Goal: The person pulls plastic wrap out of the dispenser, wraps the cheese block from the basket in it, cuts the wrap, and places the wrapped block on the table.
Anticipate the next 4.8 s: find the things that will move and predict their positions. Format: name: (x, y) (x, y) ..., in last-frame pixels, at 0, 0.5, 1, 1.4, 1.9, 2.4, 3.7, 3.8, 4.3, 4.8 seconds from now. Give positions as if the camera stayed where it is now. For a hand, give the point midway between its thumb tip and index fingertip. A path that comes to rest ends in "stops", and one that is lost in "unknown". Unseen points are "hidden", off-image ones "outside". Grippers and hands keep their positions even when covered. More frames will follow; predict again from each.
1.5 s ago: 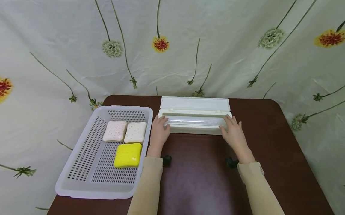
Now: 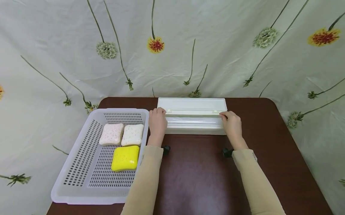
clear plastic wrap sheet: (194, 118) (194, 116) (194, 111) (195, 106) (196, 103) (199, 97) (207, 120) (207, 121) (212, 135) (208, 149)
left hand: (158, 113) (157, 105) (154, 94) (151, 83) (146, 70) (144, 60) (157, 108) (169, 120) (179, 138) (165, 162)
right hand: (214, 114) (217, 108) (222, 98) (229, 86) (239, 74) (247, 66) (257, 104) (257, 106) (259, 124) (253, 160)

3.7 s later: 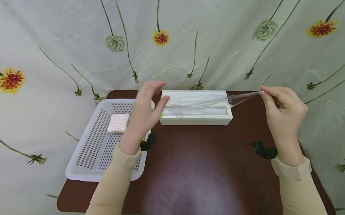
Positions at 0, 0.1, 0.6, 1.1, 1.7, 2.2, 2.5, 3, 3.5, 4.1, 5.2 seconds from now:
clear plastic wrap sheet: (208, 105) (208, 106) (213, 120) (209, 134) (199, 146) (198, 150) (197, 150) (196, 150) (196, 152) (196, 150) (196, 149)
left hand: (162, 93) (173, 106) (182, 124) (168, 146) (158, 165) (160, 176) (160, 179) (160, 180) (160, 182) (161, 176) (117, 132)
right hand: (254, 88) (254, 90) (255, 107) (250, 140) (234, 171) (226, 181) (224, 184) (221, 184) stops

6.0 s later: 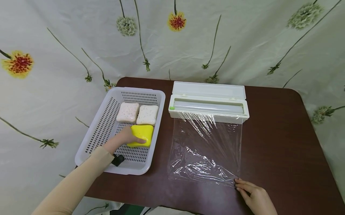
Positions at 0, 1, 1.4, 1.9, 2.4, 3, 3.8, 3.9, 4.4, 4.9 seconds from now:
yellow cheese block: (141, 136) (135, 118) (159, 134) (195, 149) (202, 148) stops
left hand: (130, 135) (125, 118) (148, 133) (184, 147) (192, 146) (190, 145) (172, 170) (170, 173) (164, 173) (165, 165)
right hand: (229, 186) (229, 186) (228, 186) (228, 185) (228, 185) (228, 184) (228, 183) (228, 183) (228, 180) (231, 178)

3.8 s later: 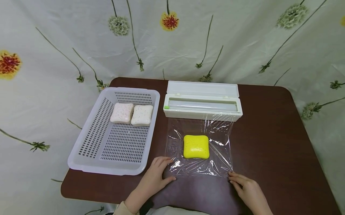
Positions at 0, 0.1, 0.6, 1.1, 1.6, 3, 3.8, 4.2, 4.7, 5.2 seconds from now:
yellow cheese block: (196, 147) (196, 147) (196, 147) (196, 147) (196, 147) (196, 147) (196, 147) (196, 147) (196, 146) (198, 135)
clear plastic wrap sheet: (199, 146) (199, 146) (199, 146) (199, 144) (200, 138) (199, 138) (199, 139) (199, 138) (199, 138) (201, 130)
left hand: (168, 170) (166, 172) (160, 173) (160, 164) (163, 151) (164, 148) (169, 154) (166, 153) (167, 149) (167, 133)
right hand: (223, 180) (223, 180) (223, 177) (225, 174) (230, 157) (222, 153) (218, 160) (217, 159) (219, 157) (224, 142)

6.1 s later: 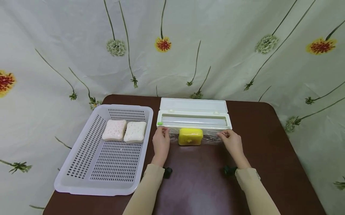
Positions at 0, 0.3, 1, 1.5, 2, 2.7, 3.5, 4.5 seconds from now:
green slide cutter: (160, 123) (160, 123) (160, 123) (160, 123) (160, 123) (162, 124) (164, 125) (196, 126)
left hand: (162, 129) (163, 129) (156, 124) (157, 122) (158, 121) (161, 123) (162, 125) (163, 126)
right hand: (213, 134) (212, 133) (218, 128) (217, 128) unknown

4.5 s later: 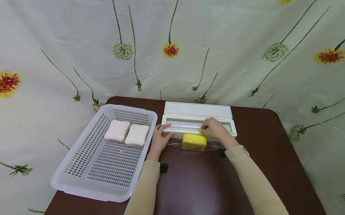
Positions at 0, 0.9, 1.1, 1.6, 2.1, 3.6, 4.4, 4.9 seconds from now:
yellow cheese block: (194, 142) (194, 142) (194, 142) (194, 142) (194, 142) (194, 155) (195, 167) (195, 163)
clear plastic wrap sheet: (197, 143) (197, 143) (197, 143) (197, 143) (204, 149) (213, 161) (209, 171) (209, 166)
green slide cutter: (201, 130) (234, 135) stops
left hand: (167, 129) (166, 128) (165, 129) (163, 127) (162, 134) (164, 143) (164, 157) (162, 155)
right hand: (193, 131) (226, 134) (228, 135) (226, 137) (216, 140) (219, 149) (216, 162) (214, 158)

